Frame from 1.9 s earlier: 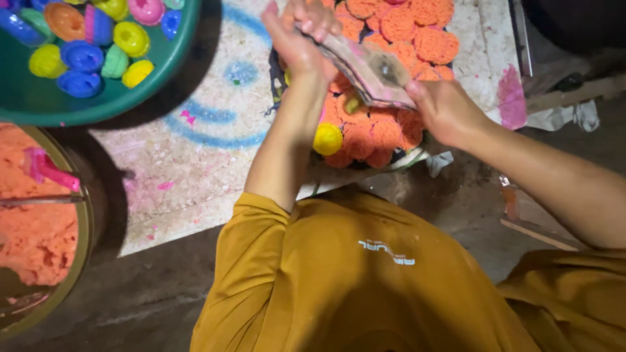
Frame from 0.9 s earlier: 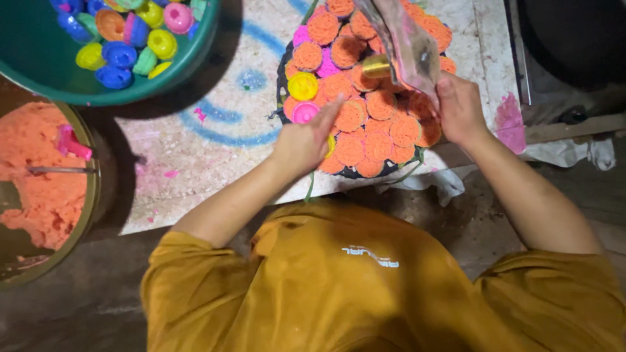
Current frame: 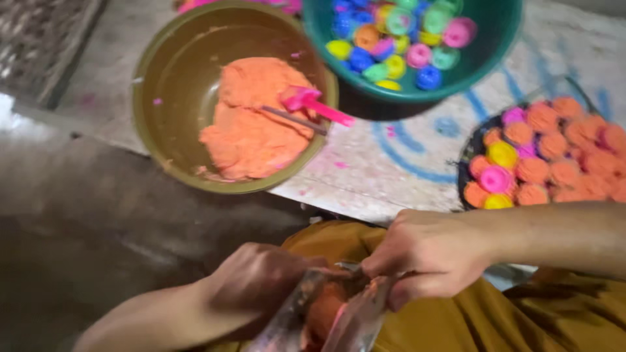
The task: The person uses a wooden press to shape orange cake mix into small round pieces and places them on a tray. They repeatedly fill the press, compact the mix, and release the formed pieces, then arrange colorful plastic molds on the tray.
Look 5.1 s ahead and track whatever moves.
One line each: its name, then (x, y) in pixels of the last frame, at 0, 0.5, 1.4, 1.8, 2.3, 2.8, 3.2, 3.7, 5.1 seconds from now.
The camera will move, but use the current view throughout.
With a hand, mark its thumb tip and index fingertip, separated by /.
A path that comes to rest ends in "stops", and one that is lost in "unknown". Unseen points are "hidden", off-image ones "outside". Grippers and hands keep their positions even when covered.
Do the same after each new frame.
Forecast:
wooden hand press: (328, 313) (196, 173) (158, 150) (108, 140) (122, 124) (139, 132) (52, 132) (347, 168) (561, 212)
wooden stick spatula: (291, 119) (291, 119) (286, 116) (208, 105) (239, 130) (299, 120) (263, 108) (261, 132) (261, 132)
left hand: (309, 301)/(321, 275) (201, 212)/(190, 193) (169, 139)/(143, 118) (122, 144)/(85, 134) (132, 124)/(77, 112) (142, 138)/(87, 114) (101, 146)/(98, 140) (332, 194)/(346, 172) (507, 119)/(540, 129)
right hand: (396, 309)/(405, 283) (254, 104)/(222, 91) (207, 143)/(176, 128) (208, 141)/(169, 115) (239, 153)/(226, 136) (221, 139)/(190, 119) (236, 122)/(221, 97) (451, 133)/(436, 53) (620, 253)/(567, 269)

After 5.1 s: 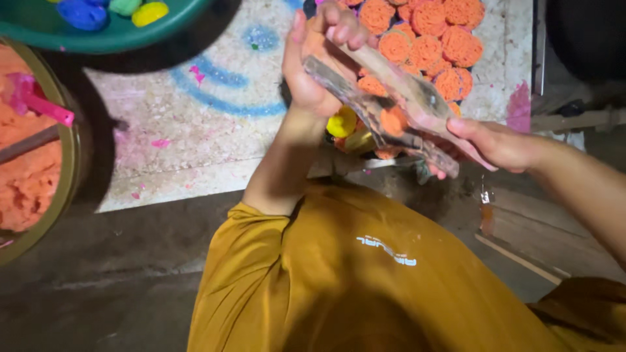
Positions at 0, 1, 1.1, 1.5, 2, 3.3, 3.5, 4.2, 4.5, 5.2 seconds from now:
wooden hand press: (391, 106) (388, 67) (384, 61) (380, 60) (386, 52) (314, 326) outside outside outside outside
wooden stick spatula: (27, 145) (27, 145) (27, 145) (27, 145) (27, 145) (27, 145) (27, 145) (17, 150) (12, 153) (70, 178)
left hand: (293, 19)/(331, 20) outside/(326, 10) outside/(324, 9) outside/(318, 9) unknown
right hand: (450, 119)/(419, 148) (430, 83)/(436, 122) (426, 81)/(433, 116) (421, 77)/(431, 115) (428, 71)/(430, 99) (377, 289)/(360, 243) outside/(325, 351) outside outside outside

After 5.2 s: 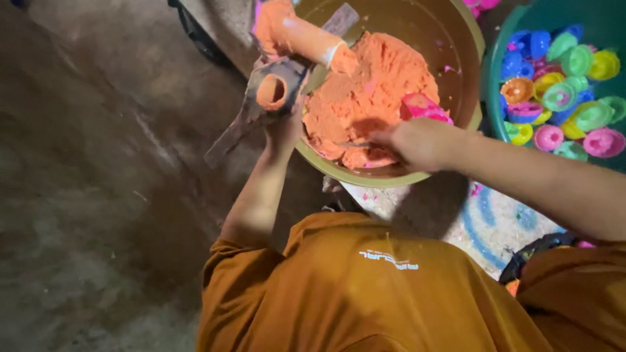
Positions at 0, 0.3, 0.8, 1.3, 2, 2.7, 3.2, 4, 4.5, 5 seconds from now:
wooden hand press: (279, 76) (281, 75) (280, 76) (311, 66) (365, 114) (340, 76) (369, 102) (366, 122) (375, 121) (360, 53)
wooden stick spatula: (367, 146) (389, 109) (353, 107) (426, 116) (484, 148) (382, 111) (426, 118) (468, 153) (484, 174) (388, 137)
left hand: (303, 101)/(299, 96) (303, 100)/(302, 91) (304, 94)/(302, 82) (323, 94)/(309, 62) (362, 134)/(365, 99) (350, 92)/(341, 53) (358, 106)/(354, 58) (363, 124)/(373, 77) (376, 113)/(386, 71) (358, 58)/(356, 12)
right hand: (389, 172)/(377, 148) (420, 124)/(393, 107) (364, 118)/(354, 106) (465, 135)/(443, 119) (463, 172)/(441, 137) (411, 148)/(404, 120) (425, 144)/(412, 127) (441, 171)/(438, 154) (457, 180)/(453, 163) (418, 164)/(421, 137)

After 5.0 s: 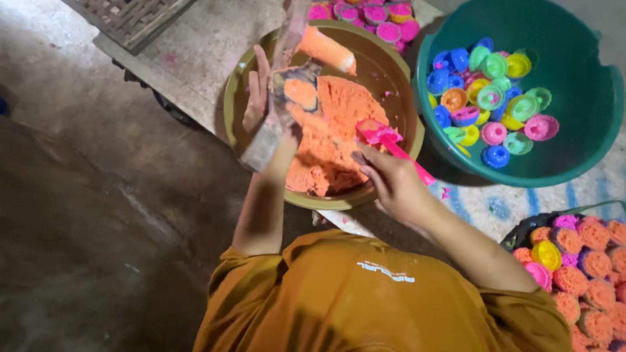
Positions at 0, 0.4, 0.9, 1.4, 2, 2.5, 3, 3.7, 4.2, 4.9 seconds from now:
wooden hand press: (291, 83) (296, 69) (475, 161) outside outside outside outside outside outside outside
wooden stick spatula: (350, 152) (347, 134) (352, 166) stops
left hand: (292, 87)/(277, 51) (293, 76)/(272, 39) (422, 204)/(436, 193) outside/(595, 344) outside outside outside outside outside (569, 278)/(600, 259)
right hand: (367, 166)/(362, 142) (367, 155)/(363, 136) (577, 153)/(548, 92) outside outside outside outside outside outside outside

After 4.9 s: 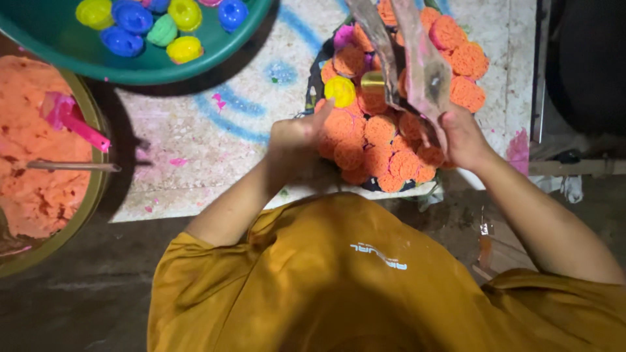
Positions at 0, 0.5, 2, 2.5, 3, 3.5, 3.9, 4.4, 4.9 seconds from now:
wooden hand press: (416, 76) (380, 70) (364, 66) (360, 53) (417, 27) (466, 140) (473, 148) (478, 173) (478, 173)
stack of orange, pink and blue molds: hidden hidden hidden hidden hidden hidden hidden outside (159, 14)
left hand: (321, 130)/(328, 94) outside/(315, 10) outside/(311, 11) (302, 7)/(332, 18) (319, 116)/(324, 69) (261, 166)/(254, 127) (155, 160)/(143, 111) (144, 22)/outside (156, 35)/(150, 9)
right hand: (451, 116)/(419, 123) (420, 72)/(422, 119) (409, 72)/(421, 98) (409, 80)/(417, 99) (463, 79)/(434, 91) (464, 178)/(483, 184) (473, 173)/(518, 174) (191, 2)/outside outside

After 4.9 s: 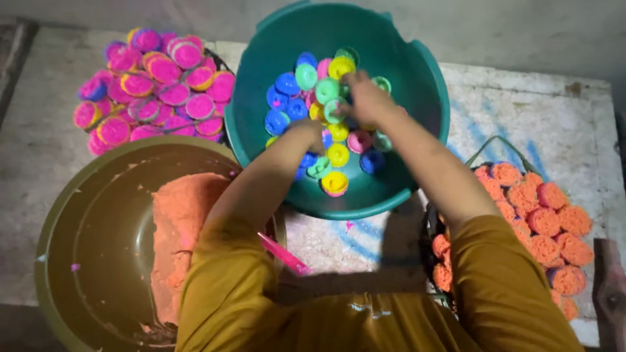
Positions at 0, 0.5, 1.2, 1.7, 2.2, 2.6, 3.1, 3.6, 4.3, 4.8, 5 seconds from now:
stack of orange, pink and blue molds: (323, 139) (332, 134) (349, 124) (429, 226) (445, 320) (446, 334) (462, 348) (397, 316) (423, 303) (420, 279) (431, 256)
stack of green and yellow molds: hidden (358, 113) (396, 125) (521, 282) outside outside outside outside (494, 310) (495, 257) (520, 223)
blue plastic mold: hidden hidden (382, 124) (478, 259) (463, 339) outside (457, 349) (415, 342) (474, 303) (484, 284) (484, 284)
yellow plastic mold: hidden hidden hidden hidden hidden hidden outside (425, 346) (481, 303) (479, 254) (488, 246)
left hand: (319, 154)/(315, 134) (333, 152)/(322, 113) (364, 146)/(358, 122) (442, 242)/(445, 201) (446, 325)/(459, 290) (445, 337)/(464, 312) (449, 343)/(476, 329) (400, 317)/(415, 314) (434, 312)/(431, 296) (432, 295)/(421, 264) (442, 277)/(434, 238)
right hand: (338, 115)/(342, 81) (357, 136)/(354, 90) (392, 146)/(382, 107) (489, 298)/(524, 255) outside outside outside outside/(459, 346) (498, 309)/(492, 297) (508, 251)/(508, 241) (526, 223)/(527, 215)

